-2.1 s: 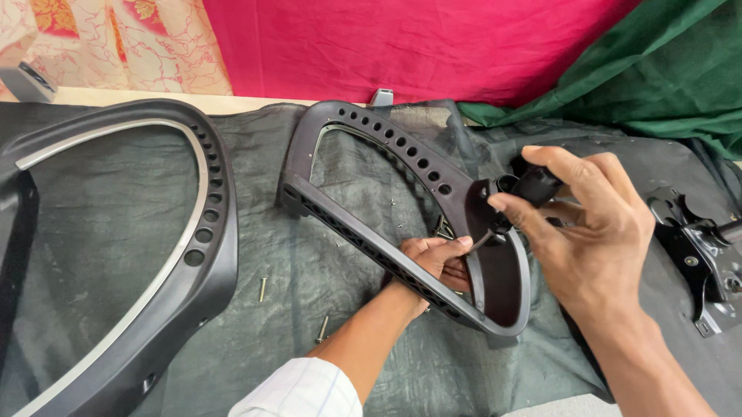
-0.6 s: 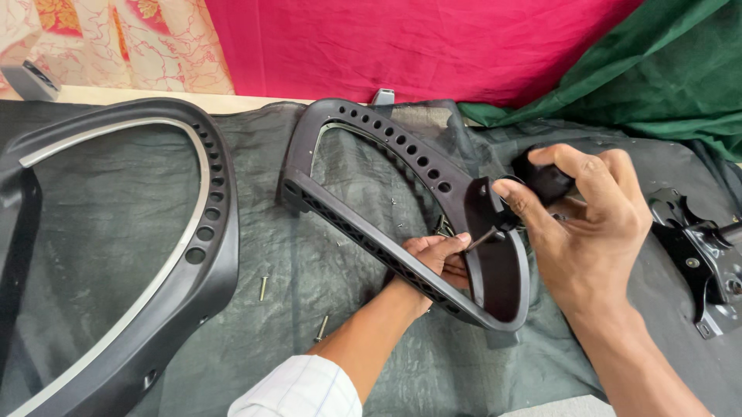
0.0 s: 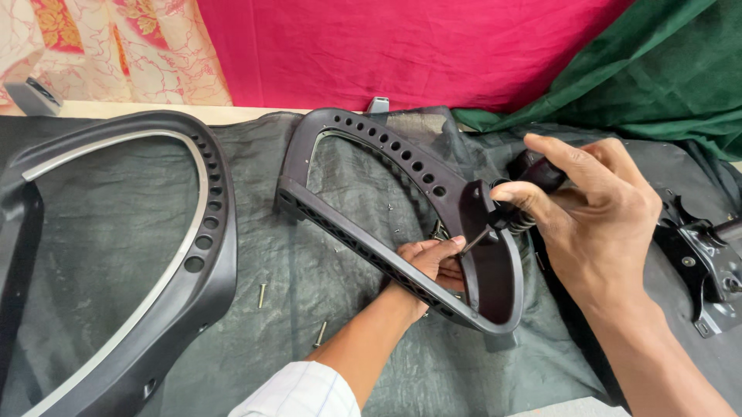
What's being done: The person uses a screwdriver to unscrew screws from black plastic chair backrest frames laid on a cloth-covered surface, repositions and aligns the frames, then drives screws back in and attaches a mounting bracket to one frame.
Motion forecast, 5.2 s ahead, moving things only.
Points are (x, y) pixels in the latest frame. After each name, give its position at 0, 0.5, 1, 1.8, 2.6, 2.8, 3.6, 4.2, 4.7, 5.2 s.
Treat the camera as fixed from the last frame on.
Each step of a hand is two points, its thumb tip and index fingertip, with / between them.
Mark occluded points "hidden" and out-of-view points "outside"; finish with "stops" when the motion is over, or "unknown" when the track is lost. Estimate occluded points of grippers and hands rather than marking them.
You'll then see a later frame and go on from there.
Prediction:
black-handled screwdriver: (517, 202) (511, 202) (507, 204) (510, 201) (523, 206) (534, 210) (555, 271) (517, 340) (519, 346) (521, 324)
black perforated plastic chair frame: (417, 229) (417, 230) (417, 231) (415, 229) (413, 233) (412, 230) (415, 228) (414, 224) (451, 187) (478, 176)
curved silver trim strip: (384, 158) (383, 157) (383, 158) (382, 157) (382, 161) (383, 159) (384, 157) (380, 177) (390, 177) (383, 186)
left hand: (459, 238)/(467, 254) (458, 238)/(465, 254) (461, 239)/(468, 257) (460, 240)/(462, 256) (438, 239)/(459, 254) (441, 243)/(459, 252) (449, 245)/(459, 252) (450, 247)/(443, 254) (459, 248)/(468, 254) (464, 245)/(472, 251)
right hand: (506, 183)/(536, 130) (514, 174)/(534, 130) (498, 172)/(524, 141) (512, 182)/(528, 135) (519, 187)/(558, 132) (542, 190)/(594, 141) (510, 210)/(526, 206) (486, 250)/(477, 241) (513, 251)/(505, 261) (516, 251)/(517, 257)

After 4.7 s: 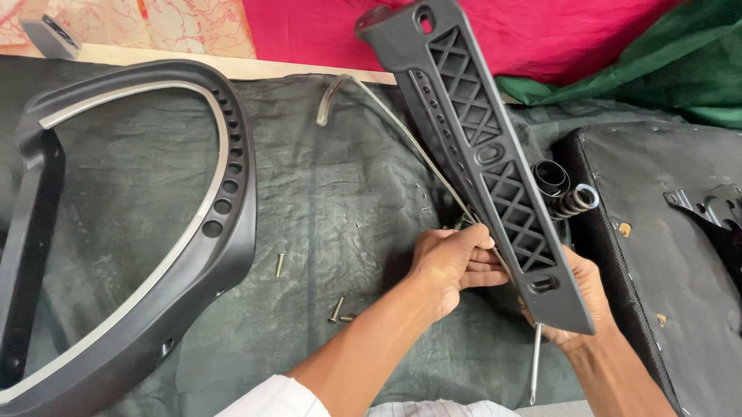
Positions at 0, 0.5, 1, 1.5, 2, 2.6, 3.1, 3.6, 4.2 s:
black-handled screwdriver: (537, 347) (543, 325) (546, 325) (547, 327) (547, 328) (569, 365) (554, 332) (546, 322) (546, 324)
black perforated plastic chair frame: (487, 168) (521, 159) (525, 156) (523, 156) (504, 163) (457, 191) (434, 223) stops
curved silver trim strip: (420, 151) (410, 160) (411, 159) (433, 153) (423, 161) (322, 125) (406, 147) stops
left hand: (488, 238)/(496, 245) (493, 235)/(501, 242) (495, 236)/(498, 239) (494, 238)/(493, 239) (489, 244)/(492, 250) (474, 253)/(481, 255) (485, 251)/(472, 264) (478, 251)/(472, 260) (469, 272)/(476, 277)
right hand: (546, 247)/(535, 256) (549, 247)/(549, 254) (546, 250)/(539, 254) (546, 249)/(540, 258) (558, 249)/(541, 260) (539, 270)/(516, 265) (509, 274)/(503, 245) (509, 278)/(505, 251) (505, 276)/(507, 252)

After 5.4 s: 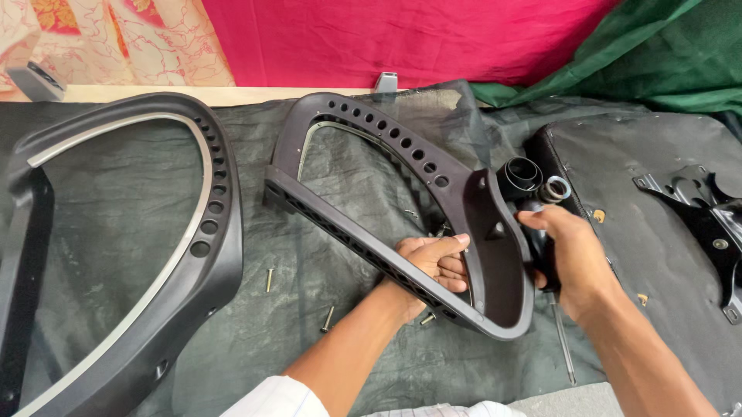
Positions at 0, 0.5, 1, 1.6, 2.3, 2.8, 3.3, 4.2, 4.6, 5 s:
black-handled screwdriver: (548, 281) (617, 210) (577, 234) (568, 235) (535, 216) (535, 212) (538, 215) (526, 202) (516, 206) (521, 211)
right hand: (522, 206)/(510, 221) (630, 170)/(685, 150) (576, 234)/(652, 189) (562, 235)/(628, 188) (527, 185)/(564, 152) (534, 192)/(559, 138) (548, 200)/(575, 132) (547, 163)/(543, 105) (504, 174)/(533, 124) (510, 173)/(535, 127)

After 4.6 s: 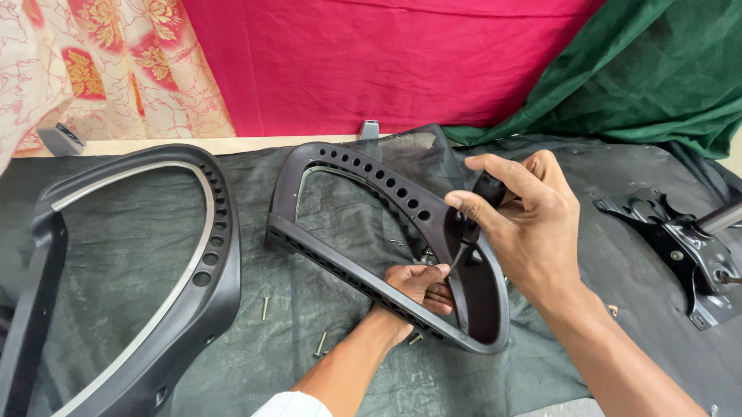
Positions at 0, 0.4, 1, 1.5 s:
right hand: (460, 199)/(478, 159) (463, 198)/(478, 161) (450, 217)/(463, 165) (458, 204)/(467, 157)

